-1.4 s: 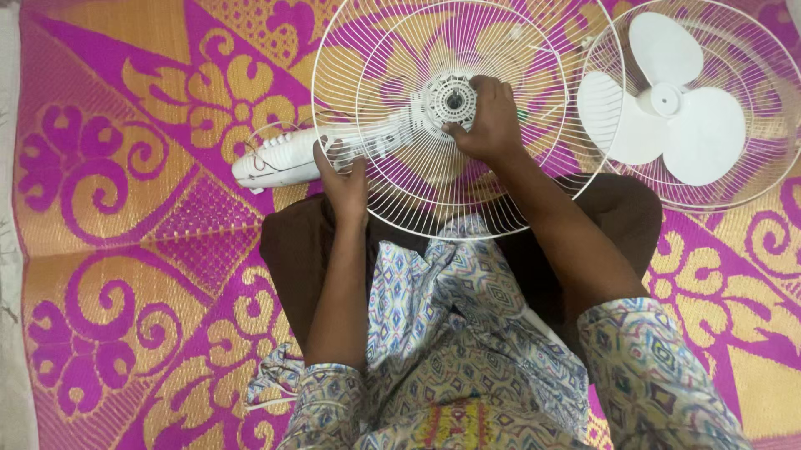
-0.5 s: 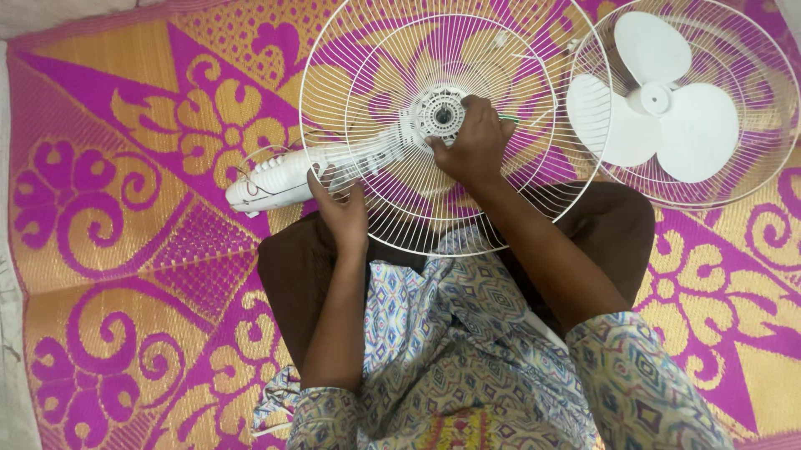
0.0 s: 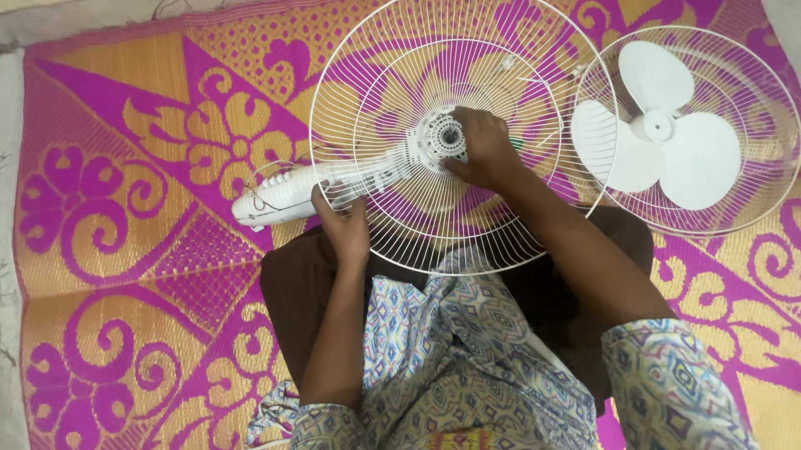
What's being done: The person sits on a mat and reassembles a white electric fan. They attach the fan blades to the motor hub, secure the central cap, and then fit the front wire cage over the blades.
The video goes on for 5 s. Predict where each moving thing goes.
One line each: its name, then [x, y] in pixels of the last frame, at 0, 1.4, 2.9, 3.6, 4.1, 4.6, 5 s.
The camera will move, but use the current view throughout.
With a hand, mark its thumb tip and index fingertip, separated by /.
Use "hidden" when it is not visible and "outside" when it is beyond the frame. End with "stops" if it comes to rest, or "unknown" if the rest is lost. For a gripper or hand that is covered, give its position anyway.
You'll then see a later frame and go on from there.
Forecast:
white three-blade fan propeller: [657, 125] [657, 125] [657, 125] [657, 125] [665, 115] [670, 104] [681, 121]
white fan body with rear wire cage: [441, 141] [443, 134] [454, 144] [463, 147] [468, 137] stops
white grille locking ring: [451, 136] [446, 131] [487, 132] stops
left hand: [361, 197]/[324, 179] [358, 191]/[314, 178] [465, 182]/[439, 120] [451, 187]/[436, 143] [428, 211]/[422, 183] [428, 217]/[433, 201] [424, 214]/[428, 197]
right hand: [442, 165]/[453, 112] [433, 157]/[460, 110] [625, 118]/[646, 110] [638, 140]/[692, 158] [646, 145]/[648, 154] [642, 140]/[649, 133] [695, 154]/[686, 145]

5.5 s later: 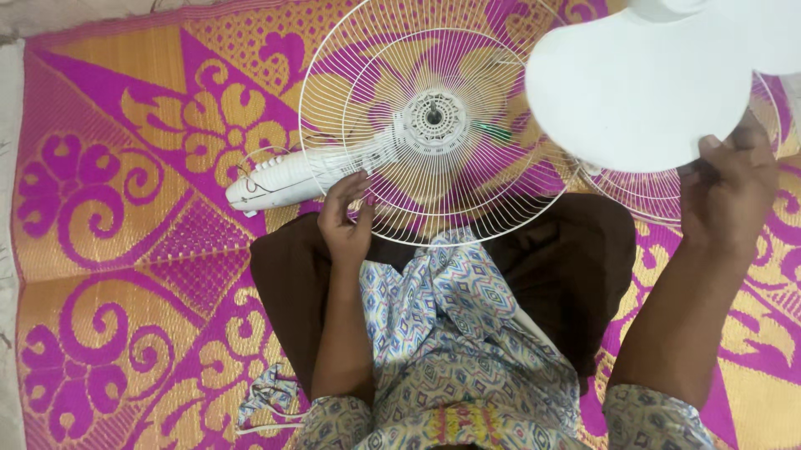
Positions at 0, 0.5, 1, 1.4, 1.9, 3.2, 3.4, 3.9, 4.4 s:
white three-blade fan propeller: [676, 10] [439, 103] [430, 111] [441, 110] [443, 109] [429, 103] [428, 115] [432, 121] [436, 119]
left hand: [369, 199]/[357, 175] [314, 200]/[289, 162] [345, 193]/[303, 164] [358, 196]/[315, 171] [362, 199]/[327, 170] [346, 176]/[325, 152] [425, 169]/[411, 135] [439, 159]/[423, 118] [424, 146]/[425, 116]
right hand: [706, 146]/[722, 100] [577, 158]/[566, 128] [568, 130]/[564, 106] [571, 125]/[570, 102] [569, 127]/[567, 106] [560, 127]/[571, 101] [555, 130]/[563, 110] [555, 138]/[568, 114] [513, 170]/[516, 173]

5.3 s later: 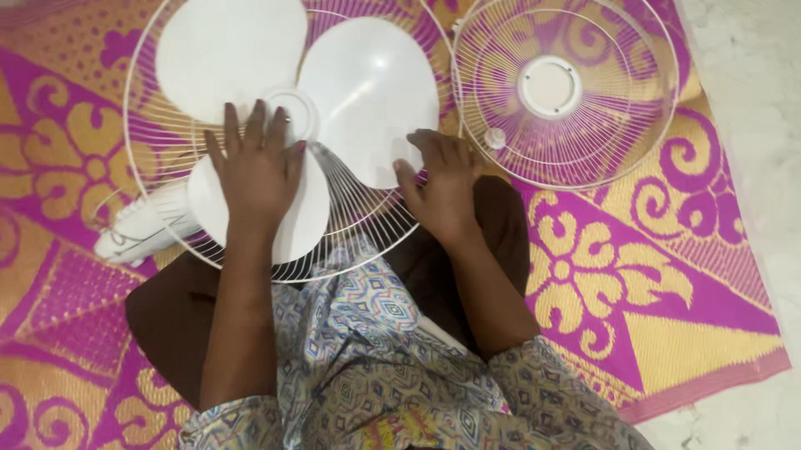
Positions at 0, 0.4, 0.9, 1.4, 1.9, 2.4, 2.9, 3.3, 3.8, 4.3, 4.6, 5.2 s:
white three-blade fan propeller: [287, 119] [284, 121] [282, 120] [303, 95] [300, 82] [268, 105] [227, 113] [248, 118] [256, 115] [257, 111] [267, 120] [268, 124]
small white blade cap: [496, 139] [496, 139] [494, 136] [503, 126] [524, 65] [411, 78] [278, 124] [246, 114] [252, 112] [257, 107] [260, 117] [263, 121]
white fan body with rear wire cage: [282, 124] [282, 124] [282, 124] [298, 101] [293, 91] [259, 119] [214, 123] [233, 125] [243, 122] [248, 118] [260, 130] [260, 130]
left hand: [299, 146]/[279, 113] [297, 149]/[275, 111] [294, 155]/[274, 114] [262, 179]/[237, 147] [268, 204]/[245, 177] [267, 234]/[243, 200] [212, 170]/[193, 140] [181, 181]/[167, 159] [181, 181]/[168, 157] [209, 168]/[192, 140] [267, 141]/[236, 109] [272, 127]/[254, 98]
right hand: [399, 163]/[411, 138] [493, 121]/[499, 107] [498, 143]/[498, 126] [499, 126]/[505, 116] [519, 70]/[529, 50] [416, 93]/[419, 58] [284, 138]/[275, 105] [261, 119]/[233, 87] [263, 129]/[243, 86] [338, 92]/[339, 45] [362, 86]/[365, 51] [362, 86]/[364, 57]

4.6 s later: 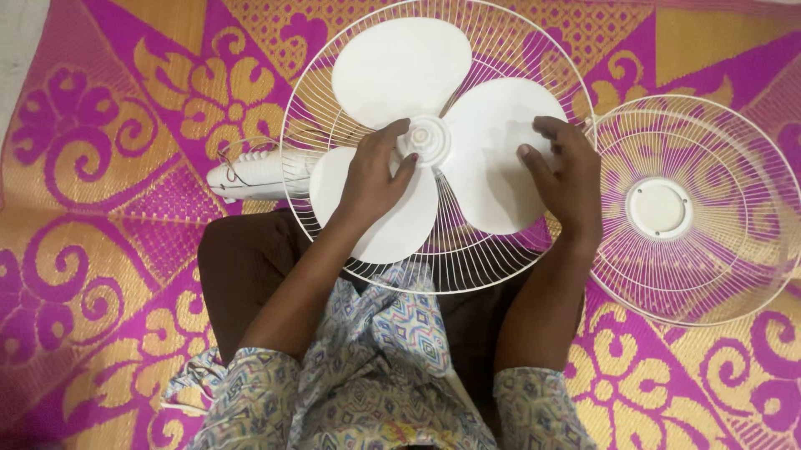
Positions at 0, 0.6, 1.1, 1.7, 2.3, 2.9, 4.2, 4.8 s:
left hand: [414, 157]/[406, 121] [423, 147]/[423, 118] [410, 152]/[417, 120] [429, 152]/[419, 123] [430, 155]/[424, 126] [420, 141]/[424, 123] [414, 139]/[424, 119] [409, 135]/[417, 116]

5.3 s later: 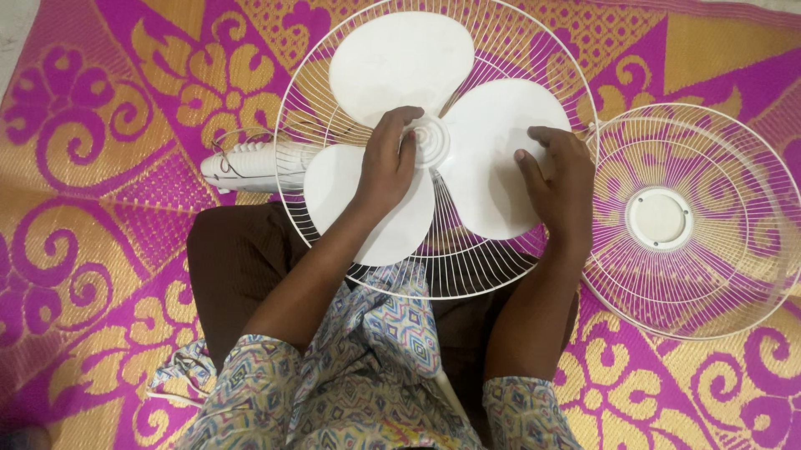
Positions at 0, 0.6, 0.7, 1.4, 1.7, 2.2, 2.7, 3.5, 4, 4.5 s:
left hand: [409, 134]/[418, 114] [417, 142]/[414, 116] [422, 147]/[416, 121] [418, 152]/[423, 122] [421, 153]/[419, 118] [409, 149]/[416, 111] [415, 148]/[411, 111] [410, 153]/[416, 114] [401, 160]/[407, 113] [317, 152]/[319, 127]
right hand: [519, 153]/[532, 132] [518, 154]/[532, 133] [518, 153]/[532, 133] [519, 153]/[532, 132] [518, 154]/[532, 132] [518, 153]/[531, 132] [518, 153]/[531, 133] [516, 153]/[531, 133] [514, 155]/[528, 136] [453, 174]/[463, 150]

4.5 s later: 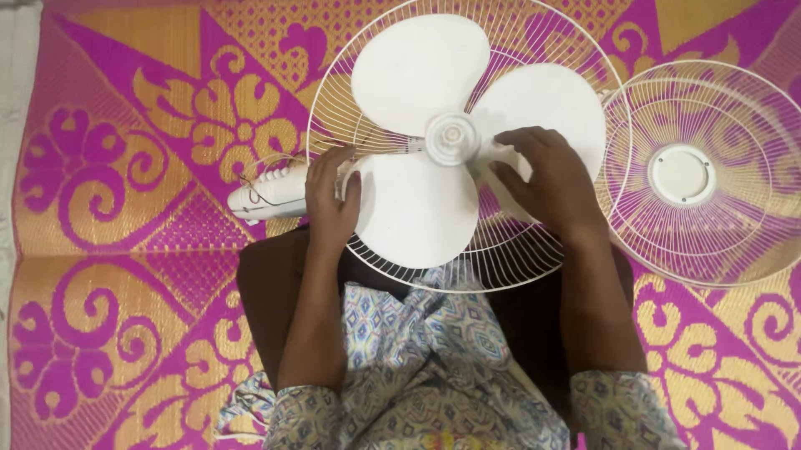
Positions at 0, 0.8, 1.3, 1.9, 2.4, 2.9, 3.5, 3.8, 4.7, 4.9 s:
white three-blade fan propeller: [451, 139] [454, 153] [452, 139] [448, 137] [452, 142] [455, 148] [455, 148] [451, 154] [444, 158] [443, 158]
small white blade cap: [452, 135] [459, 149] [458, 133] [454, 129] [455, 138] [459, 144] [457, 151] [454, 155] [447, 158] [445, 159]
left hand: [353, 174]/[352, 149] [353, 174]/[344, 156] [364, 187]/[325, 162] [366, 179]/[348, 156] [359, 150]/[346, 121] [349, 153]/[341, 122] [325, 159]/[310, 136] [408, 181]/[389, 153] [436, 197]/[425, 163] [437, 198]/[429, 162]
right hand: [495, 168]/[501, 142] [451, 159]/[458, 131] [465, 146]/[466, 112] [447, 140]/[461, 106] [446, 151]/[462, 110] [464, 159]/[462, 123] [458, 170]/[466, 127] [454, 167]/[463, 128] [451, 174]/[460, 136] [448, 173]/[457, 137]

